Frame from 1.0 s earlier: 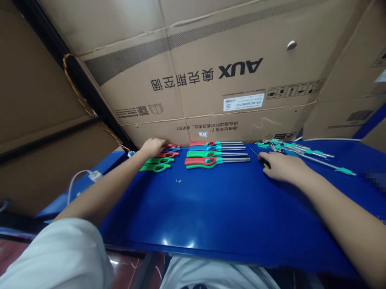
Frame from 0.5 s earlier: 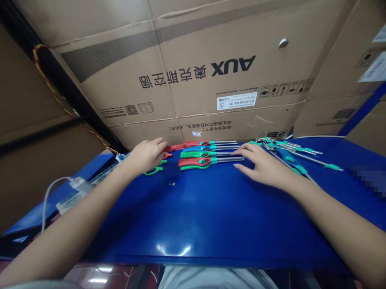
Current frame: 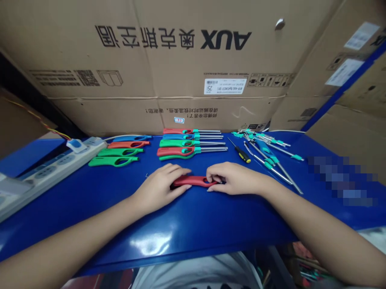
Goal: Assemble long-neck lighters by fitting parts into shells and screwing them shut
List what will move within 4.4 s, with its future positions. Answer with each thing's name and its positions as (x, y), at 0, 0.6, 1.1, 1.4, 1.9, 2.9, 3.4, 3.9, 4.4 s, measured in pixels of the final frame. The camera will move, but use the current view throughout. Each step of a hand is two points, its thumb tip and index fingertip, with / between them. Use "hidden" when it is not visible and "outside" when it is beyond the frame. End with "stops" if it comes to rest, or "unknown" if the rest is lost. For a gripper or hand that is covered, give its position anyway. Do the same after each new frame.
red lighter shell half (base): (194, 182) (195, 180) (204, 190) (202, 204) (203, 200) (191, 186) stops
metal neck tube with teal collar and wires: (270, 167) (270, 167) (270, 166) (270, 166) (270, 166) (228, 170) (224, 176) (220, 184) (217, 183)
left hand: (190, 186)/(193, 175) (190, 183)/(190, 171) (189, 183)/(190, 172) (192, 187)/(191, 173) (196, 209)/(193, 202) (189, 185)/(188, 160) (184, 179)/(189, 174) (185, 184)/(191, 182) (186, 185)/(193, 185)
right hand: (209, 192)/(212, 186) (209, 191)/(216, 185) (213, 179)/(223, 182) (212, 183)/(232, 181) (259, 159)/(263, 159) (215, 175)/(215, 172) (215, 183)/(212, 177) (217, 187)/(219, 185) (214, 184)/(220, 185)

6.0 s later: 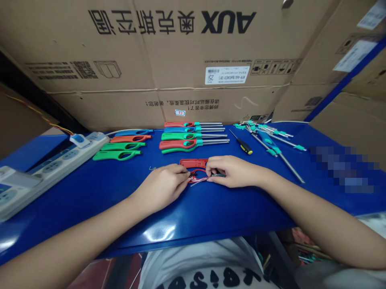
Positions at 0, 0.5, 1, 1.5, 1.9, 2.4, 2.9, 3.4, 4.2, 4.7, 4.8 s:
red lighter shell half (base): (194, 178) (194, 177) (200, 176) (202, 178) (200, 178) (194, 178) stops
metal neck tube with teal collar and wires: (220, 175) (222, 175) (233, 176) (233, 176) (233, 176) (233, 176) (233, 176) hidden hidden hidden hidden
small silver gas valve part: hidden hidden hidden (269, 125) (242, 121) (196, 173) (179, 157) (189, 164) (190, 169) stops
left hand: (190, 179)/(191, 179) (186, 182)/(192, 177) (187, 181)/(202, 175) (189, 181)/(197, 176) (189, 183)/(196, 178) (193, 179)/(201, 165) (182, 161)/(183, 168) (186, 165)/(190, 172) (194, 172)/(195, 169) stops
right hand: (212, 180)/(210, 179) (210, 183)/(212, 180) (264, 129)/(266, 124) (265, 131)/(266, 130) (239, 125)/(242, 126) (198, 178)/(194, 172) (200, 183)/(199, 185) (199, 168)/(201, 168) stops

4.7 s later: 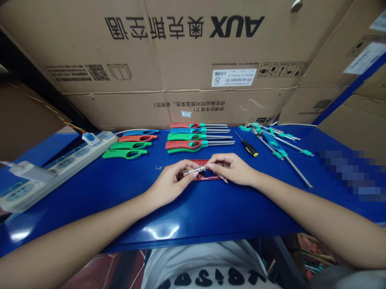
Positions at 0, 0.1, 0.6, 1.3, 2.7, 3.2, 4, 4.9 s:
small silver gas valve part: (195, 169) (196, 169) (196, 170) (196, 172) (199, 173) (201, 172) stops
left hand: (199, 173)/(200, 171) (199, 173)/(200, 171) (199, 173)/(201, 171) (200, 175)/(201, 173) (202, 176)/(201, 174) (203, 179)/(201, 178) stops

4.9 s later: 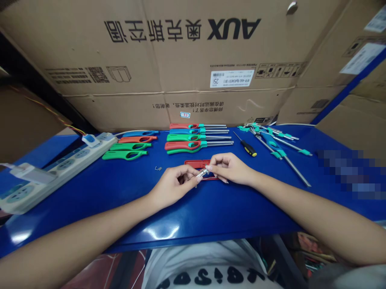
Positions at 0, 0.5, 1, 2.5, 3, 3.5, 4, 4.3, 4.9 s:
small silver gas valve part: (201, 174) (202, 174) (201, 172) (201, 172) (202, 176) (202, 173) (195, 169) (194, 171) (195, 176)
left hand: (202, 179)/(200, 180) (202, 180)/(201, 180) (202, 176)/(200, 177) (202, 178)/(199, 178) (203, 182)/(202, 181) (202, 180)/(201, 178) (195, 172)/(198, 169) (193, 176)/(194, 173) (193, 179)/(195, 176)
right hand: (204, 168)/(211, 172) (204, 170)/(211, 173) (205, 167)/(212, 172) (205, 168)/(209, 174) (204, 173)/(211, 178) (205, 172)/(211, 176) (213, 162)/(215, 165) (218, 179)/(215, 175) (223, 177)/(222, 177)

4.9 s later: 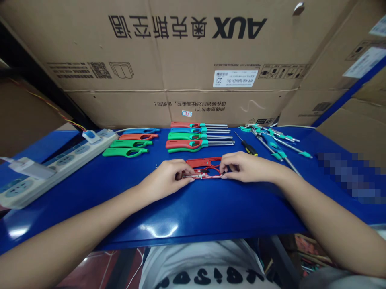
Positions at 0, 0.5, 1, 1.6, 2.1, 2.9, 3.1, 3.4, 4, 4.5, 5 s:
metal neck tube with teal collar and wires: (232, 176) (233, 176) hidden hidden (248, 161) (238, 166) stops
blue long-neck lighter: (280, 153) (280, 153) (280, 153) (280, 153) (280, 153) hidden hidden hidden (288, 154) (289, 137) (281, 131)
left hand: (194, 178)/(196, 175) (192, 175)/(197, 175) (193, 176)/(196, 176) (195, 177)/(193, 179) (193, 178)/(193, 179) (194, 178)/(203, 171) stops
right hand: (223, 177)/(223, 177) (223, 178)/(223, 178) (217, 187)/(202, 176) (217, 190)/(201, 175) (214, 182)/(201, 169) (264, 136)/(264, 130) (251, 138)/(248, 130) (255, 134)/(253, 126) (269, 145)/(275, 141) (271, 133)/(272, 133) (269, 115)/(261, 125)

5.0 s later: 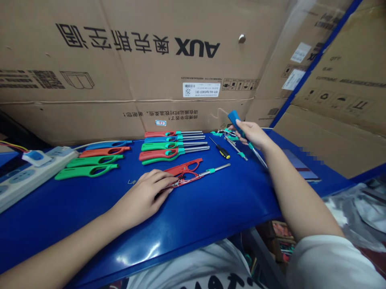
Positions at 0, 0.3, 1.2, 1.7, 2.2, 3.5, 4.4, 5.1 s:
blue long-neck lighter: (245, 135) (228, 140) (196, 173) (195, 163) (176, 144) (177, 132) stops
left hand: (172, 189)/(180, 181) (171, 189)/(181, 181) (174, 188)/(179, 173) (169, 180)/(170, 164) (159, 152)/(158, 141) (172, 146)/(173, 141) (174, 189)/(175, 179) (172, 187)/(177, 181)
right hand: (234, 122)/(229, 130) (211, 145)/(211, 134) (189, 181)/(180, 165) (198, 173)/(198, 158) (209, 146)/(207, 140) unknown

